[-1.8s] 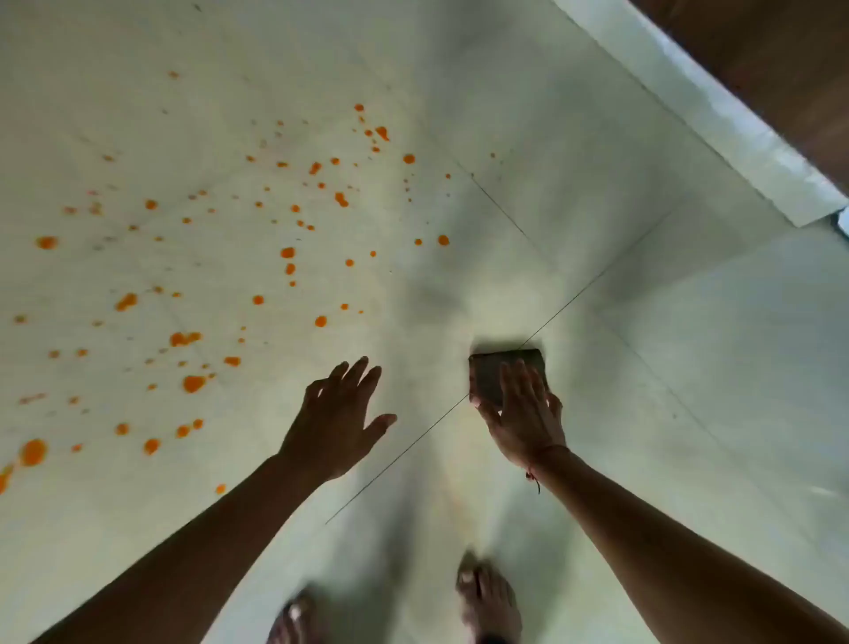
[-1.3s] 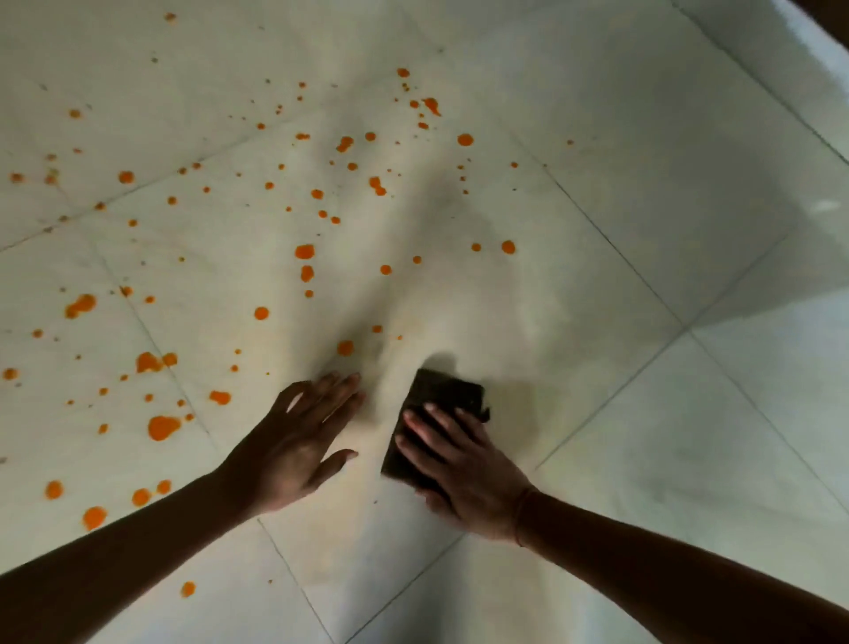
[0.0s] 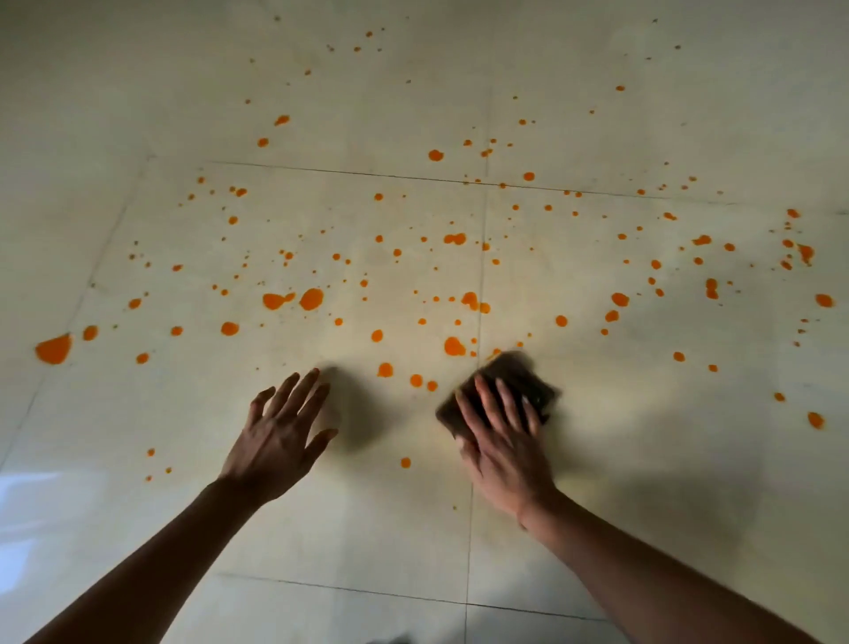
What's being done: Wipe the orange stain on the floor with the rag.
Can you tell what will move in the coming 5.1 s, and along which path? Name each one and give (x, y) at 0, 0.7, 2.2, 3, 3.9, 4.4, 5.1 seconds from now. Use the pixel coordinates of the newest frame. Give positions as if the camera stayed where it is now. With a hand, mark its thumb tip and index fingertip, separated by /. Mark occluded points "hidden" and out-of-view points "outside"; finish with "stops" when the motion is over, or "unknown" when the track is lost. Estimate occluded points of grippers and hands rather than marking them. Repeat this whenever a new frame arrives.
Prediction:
dark brown rag: (497, 398) (438, 389) (485, 326) (450, 281) (354, 299) (332, 291) (310, 345)
left hand: (332, 429)/(320, 390) (306, 426)/(294, 385) (357, 376)/(357, 337) (386, 360)/(383, 331) (297, 359)/(279, 332) (289, 360)/(276, 334) (206, 386)/(174, 371)
right hand: (466, 440)/(465, 396) (415, 438)/(407, 393) (453, 359)/(463, 320) (421, 311)/(431, 277) (330, 345)/(326, 305) (311, 332)/(305, 297) (304, 396)/(283, 359)

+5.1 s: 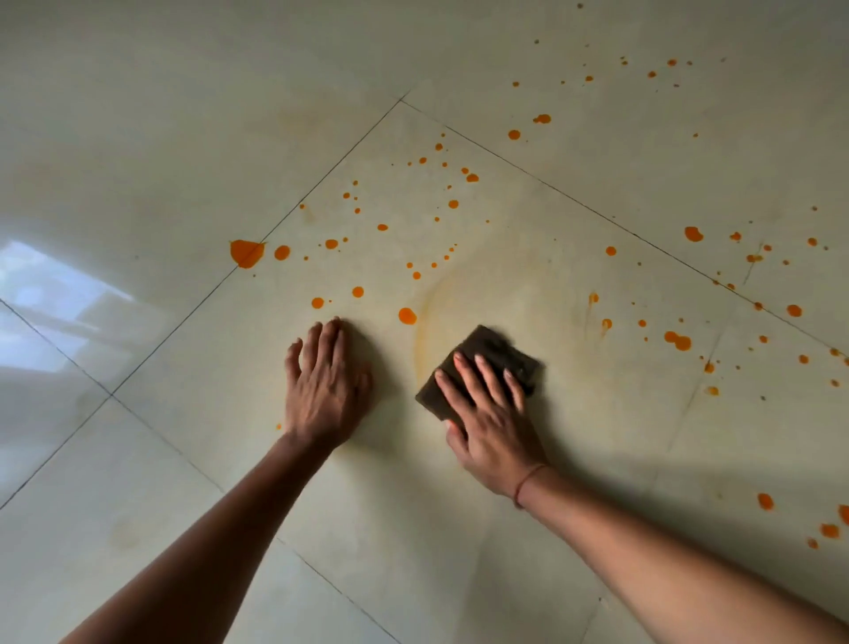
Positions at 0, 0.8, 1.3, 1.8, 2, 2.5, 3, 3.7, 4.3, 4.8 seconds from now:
dark brown rag: (479, 377) (401, 378) (311, 355) (344, 426) (360, 344) (319, 245) (305, 286) (261, 274) (265, 220) (214, 245)
left hand: (367, 368)/(338, 330) (233, 408)/(218, 371) (230, 410)/(221, 373) (228, 407)/(217, 372) (239, 378)/(214, 345) (249, 340)/(213, 314) (248, 340)/(211, 314) (252, 341)/(207, 318) (237, 346)/(190, 323) (224, 344)/(185, 320)
right hand: (450, 426)/(444, 376) (380, 432)/(368, 384) (287, 411)/(281, 363) (330, 494)/(306, 440) (334, 394)/(332, 346) (295, 287)/(294, 245) (290, 335)/(273, 292) (254, 324)/(230, 289) (261, 263)/(244, 233) (215, 283)/(179, 260)

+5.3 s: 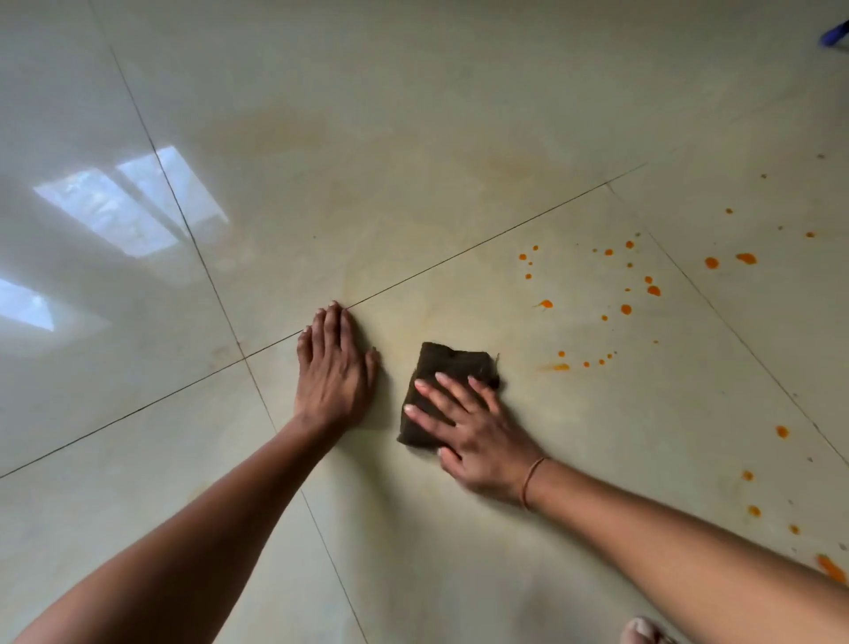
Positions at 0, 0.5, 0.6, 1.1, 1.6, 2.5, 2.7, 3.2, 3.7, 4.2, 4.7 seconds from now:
dark brown rag: (448, 394) (601, 331) (577, 381) (612, 352) (564, 312) (635, 250) (659, 267) (674, 293) (715, 320) (736, 323) (730, 316)
left hand: (372, 349)/(341, 312) (500, 371)/(458, 297) (502, 378)/(459, 295) (509, 393)/(466, 292) (509, 392)/(477, 285) (579, 337)/(545, 243) (598, 329)/(579, 238) (593, 333)/(580, 242) (597, 336)/(620, 256) (617, 343)/(638, 266) (660, 275)/(686, 219)
right hand: (439, 452)/(409, 408) (560, 354)/(567, 319) (556, 425)/(540, 376) (605, 397)/(574, 359) (543, 352)/(525, 318) (604, 273)/(607, 243) (625, 287)/(622, 259) (635, 316)/(644, 281) (678, 339)/(683, 308) (694, 338)/(700, 308) (684, 338)/(695, 302)

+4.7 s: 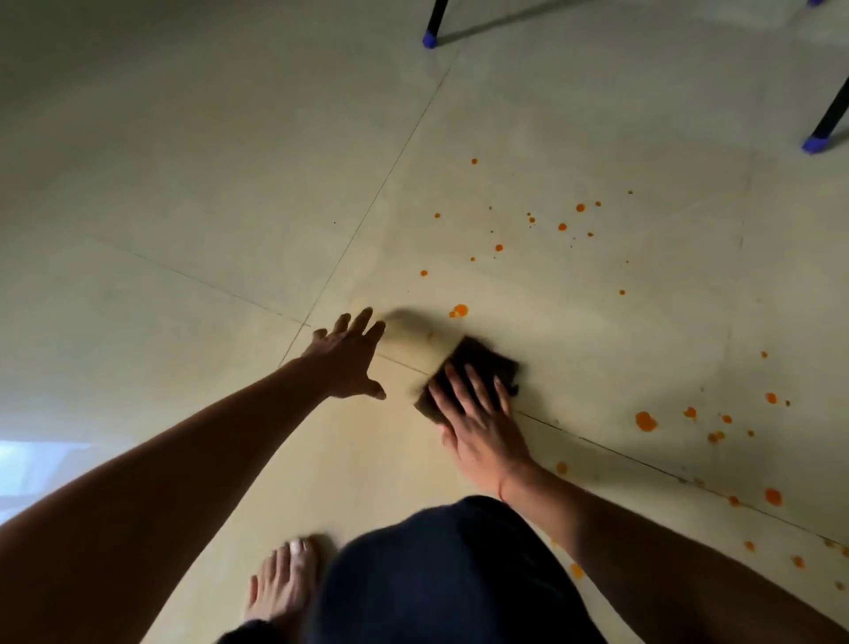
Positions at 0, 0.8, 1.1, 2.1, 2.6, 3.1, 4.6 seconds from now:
dark brown rag: (467, 382) (436, 294) (456, 223) (490, 154) (515, 225) (579, 220) (629, 217)
left hand: (385, 395)/(381, 319) (376, 269)/(380, 236) (386, 229)/(388, 210) (422, 186)/(416, 165) (425, 185)/(416, 169) (503, 221)/(499, 198) (549, 194)/(536, 163)
right hand: (443, 432)/(435, 388) (403, 326)/(411, 293) (424, 239)/(436, 220) (465, 170)/(477, 150) (485, 248)/(497, 219) (543, 228)/(566, 214) (587, 222)/(613, 208)

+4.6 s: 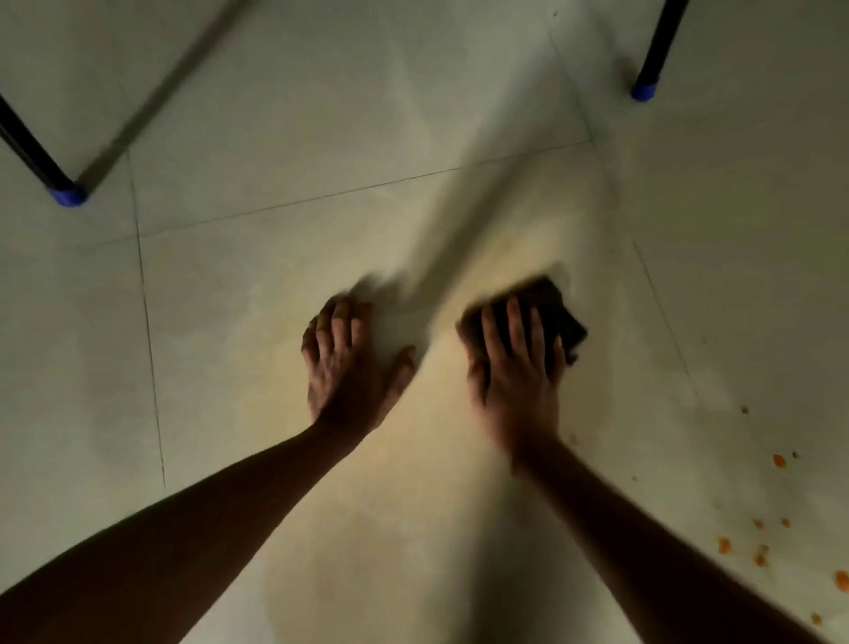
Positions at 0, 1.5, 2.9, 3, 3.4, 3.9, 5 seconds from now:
dark brown rag: (521, 329) (795, 594) outside outside outside outside outside
left hand: (408, 353)/(361, 309) (688, 471)/(702, 442) (718, 574)/(741, 544) (745, 642)/(777, 612) outside/(763, 638) outside/(765, 632) (718, 576)/(708, 515)
right hand: (478, 365)/(493, 318) (722, 573)/(776, 549) outside outside outside outside outside

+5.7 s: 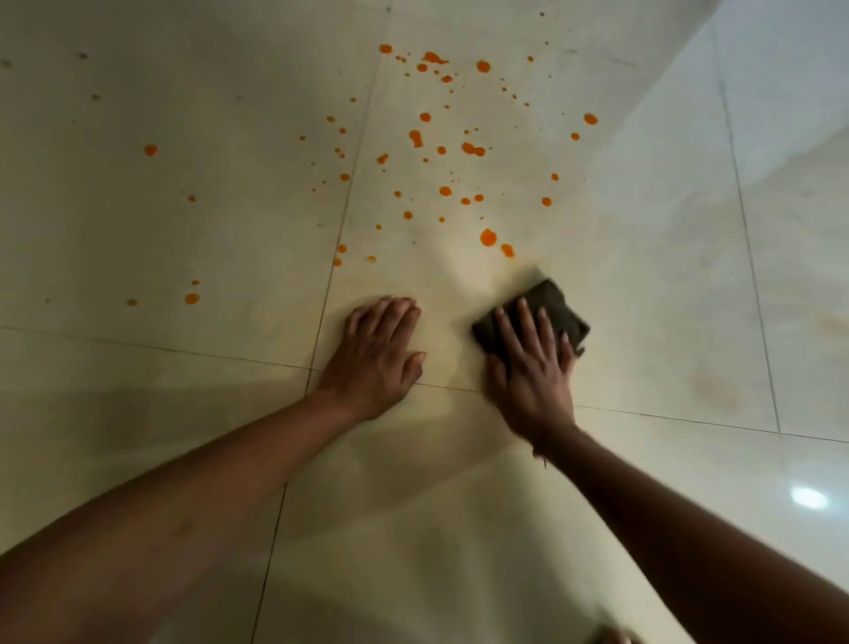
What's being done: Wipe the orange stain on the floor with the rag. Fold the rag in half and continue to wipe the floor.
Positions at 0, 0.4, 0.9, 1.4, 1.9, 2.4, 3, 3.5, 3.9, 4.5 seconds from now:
dark brown rag: (531, 328) (485, 278) (505, 309) (576, 327) hidden hidden hidden hidden hidden hidden
left hand: (418, 356)/(409, 317) (417, 355)/(409, 316) (419, 353)/(412, 313) (431, 369)/(421, 325) unknown
right hand: (492, 355)/(499, 309) (457, 316)/(454, 272) (487, 350)/(476, 308) (562, 357)/(539, 342) unknown

